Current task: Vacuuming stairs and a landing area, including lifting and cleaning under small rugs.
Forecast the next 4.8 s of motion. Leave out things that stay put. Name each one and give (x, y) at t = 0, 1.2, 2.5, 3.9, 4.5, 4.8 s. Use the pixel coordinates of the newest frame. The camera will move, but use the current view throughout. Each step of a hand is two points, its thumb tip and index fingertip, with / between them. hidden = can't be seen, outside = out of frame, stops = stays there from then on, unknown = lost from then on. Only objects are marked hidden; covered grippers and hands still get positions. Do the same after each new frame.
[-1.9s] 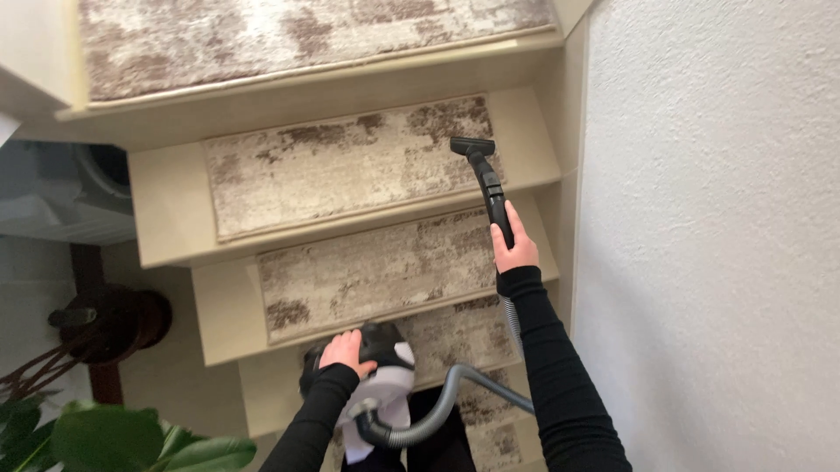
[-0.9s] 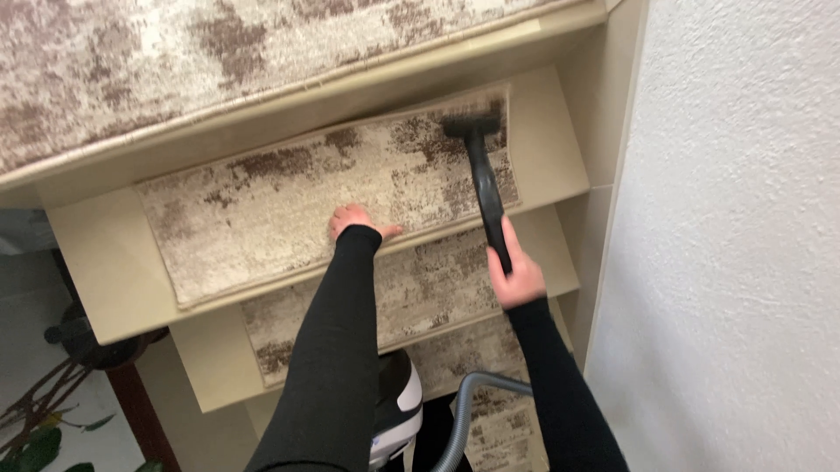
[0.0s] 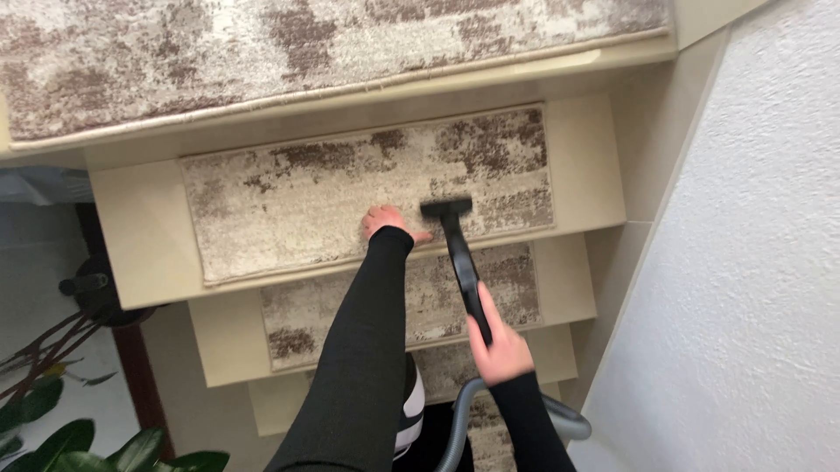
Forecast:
black vacuum wand with nozzle: (465, 269) (463, 223) (468, 265) (437, 308) (516, 311) (375, 198)
left hand: (433, 235)/(385, 215) (429, 243)/(385, 217) (428, 243)/(392, 208) (370, 229)/(320, 213) stops
right hand: (472, 321)/(480, 286) (466, 275)/(474, 240) (469, 324)/(487, 288) (450, 366)/(463, 321) (515, 382)/(537, 343) (379, 242)/(392, 210)

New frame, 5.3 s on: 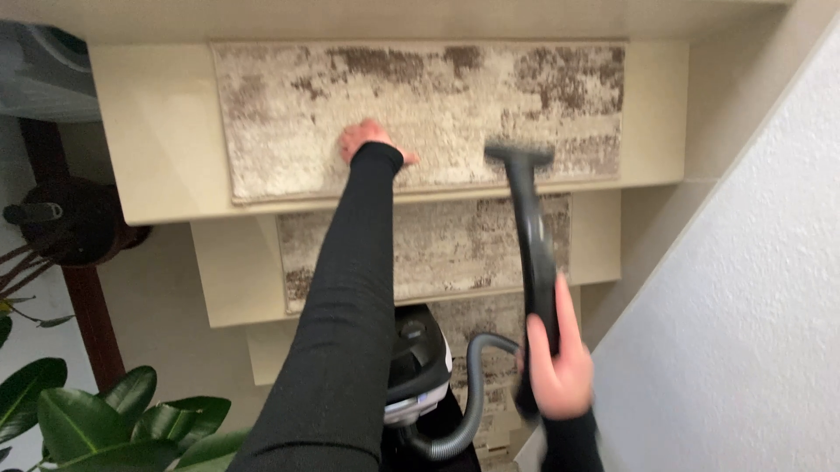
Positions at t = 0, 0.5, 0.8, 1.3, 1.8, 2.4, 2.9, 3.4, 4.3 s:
black vacuum wand with nozzle: (535, 249) (422, 148) (440, 248) (396, 209) (337, 119) (321, 121) (311, 137) (424, 238) (357, 248)
left hand: (417, 159)/(370, 133) (344, 178)/(275, 156) (347, 180)/(278, 155) (348, 181)/(284, 157) (348, 189)/(292, 162) (341, 185)/(289, 154) (352, 179)/(299, 165) (333, 171)/(307, 149) (292, 182)/(265, 168)
right hand: (539, 323)/(559, 280) (425, 203)/(437, 167) (450, 311)/(464, 264) (404, 270)/(412, 228) (347, 172)/(353, 129) (334, 179)/(344, 132) (318, 195)/(329, 146) (430, 299)/(448, 255) (375, 299)/(383, 251)

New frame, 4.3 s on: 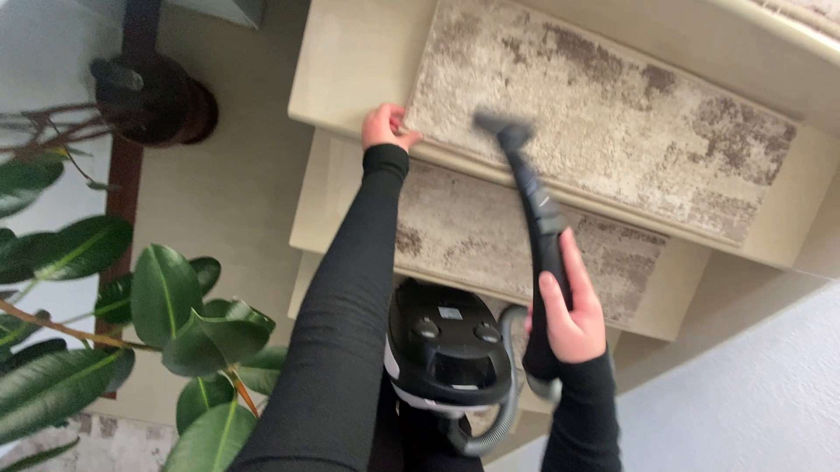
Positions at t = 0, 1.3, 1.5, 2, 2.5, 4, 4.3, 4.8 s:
black vacuum wand with nozzle: (542, 220) (575, 395) (574, 397) (585, 402) (675, 396) (765, 166) (678, 253) (639, 144)
beige and brown stair rug: (593, 121) (593, 121) (601, 107) (498, 249) stops
cream non-slip rug pad: hidden hidden hidden (550, 98) (547, 111) (472, 310) stops
left hand: (421, 137)/(403, 114) (494, 133)/(493, 142) (514, 126)/(496, 132) (437, 269)/(441, 274) (539, 140)/(520, 104) (443, 332)/(436, 332) (450, 341)/(443, 340) (464, 345)/(459, 346)
right hand: (543, 276)/(566, 233) (553, 457)/(583, 435) (555, 459)/(583, 435) (568, 464)/(594, 442) (653, 455)/(675, 442) (737, 209)/(772, 182) (662, 295)/(689, 262) (626, 176)/(655, 140)

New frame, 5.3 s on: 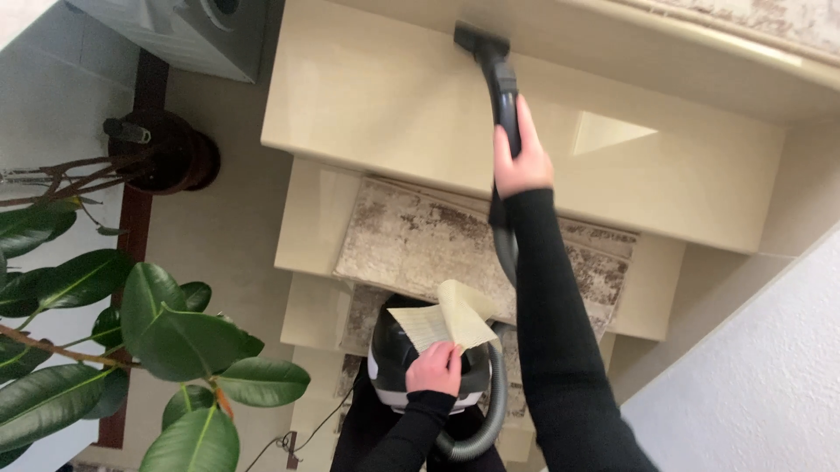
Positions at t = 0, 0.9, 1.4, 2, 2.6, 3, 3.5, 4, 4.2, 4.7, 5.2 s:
black vacuum wand with nozzle: (504, 92) (350, 205) (310, 117) (462, 216) (614, 417) (582, 420) (570, 416) (551, 411) (553, 414) (539, 402) (542, 422)
cream non-slip rug pad: (446, 321) (418, 329) (417, 330) (452, 333) (651, 291) outside (593, 157) (575, 149) (557, 145) (578, 142) (574, 148)
left hand: (456, 348)/(454, 353) (472, 361)/(466, 373) (467, 370)/(466, 370) (446, 363)/(442, 360) (586, 292)/(605, 283) outside (452, 171)/(459, 135) (450, 155)/(440, 149) (448, 137)/(445, 140) (535, 166)/(522, 117) (520, 161)/(504, 117)
right hand: (502, 132)/(520, 97) (365, 247)/(367, 200) (317, 159)/(323, 114) (477, 258)/(479, 215) (600, 453)/(618, 434) (566, 463)/(585, 439) (556, 468)/(576, 445) (536, 459)/(557, 436) (538, 466)/(560, 441) (519, 461)/(544, 438) outside/(548, 456)

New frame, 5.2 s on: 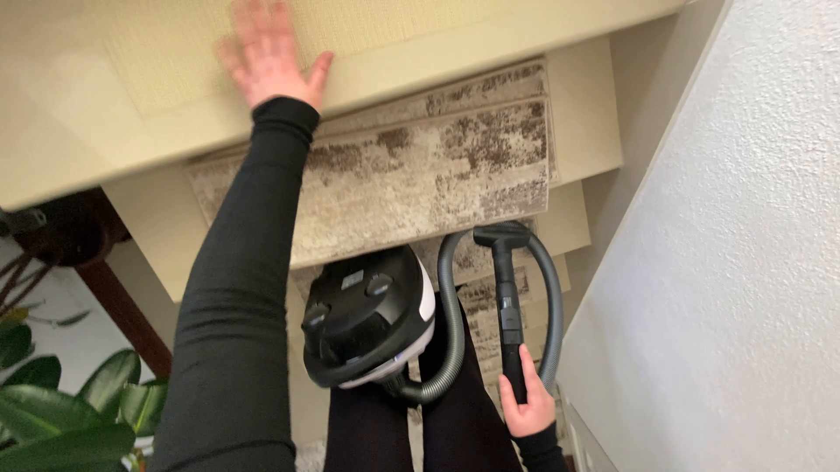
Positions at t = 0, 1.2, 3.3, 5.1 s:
black vacuum wand with nozzle: (509, 319) (524, 323) (483, 285) hidden
black and white canister vacuum: (367, 319) (367, 319) (371, 302) (174, 236)
beige and brown stair rug: (381, 186) (359, 211) outside outside
left hand: (331, 51)/(276, 3) (365, 227)/(365, 226) (393, 338)/(358, 353) unknown
right hand: (503, 381)/(524, 350) (510, 385)/(535, 360) (492, 364)/(504, 341) unknown

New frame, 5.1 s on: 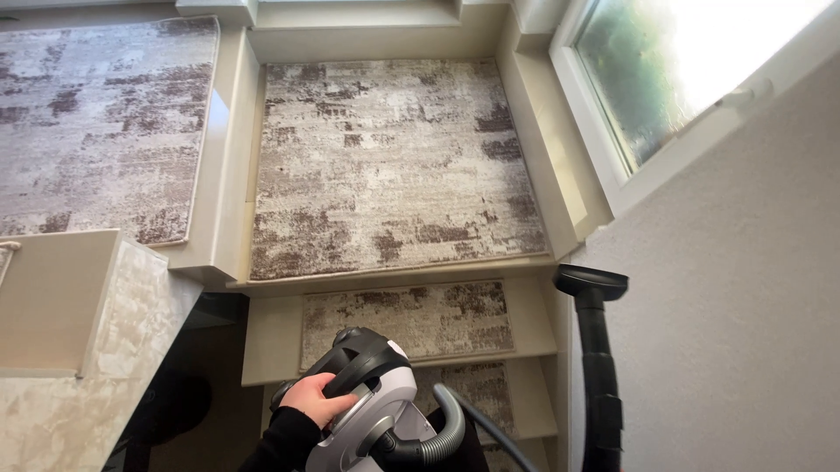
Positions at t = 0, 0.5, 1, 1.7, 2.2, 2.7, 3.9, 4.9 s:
black vacuum wand with nozzle: hidden (588, 268) (556, 252) (518, 257) outside outside (508, 75) (489, 103)
black and white canister vacuum: (365, 400) (364, 323) (362, 342) (354, 303) (354, 305) (353, 315) hidden hidden
left hand: (355, 398)/(346, 404) (366, 312)/(356, 319) (380, 354)/(371, 356) (359, 314)/(352, 313) (350, 307)/(346, 304) (338, 308)/(337, 301) unknown

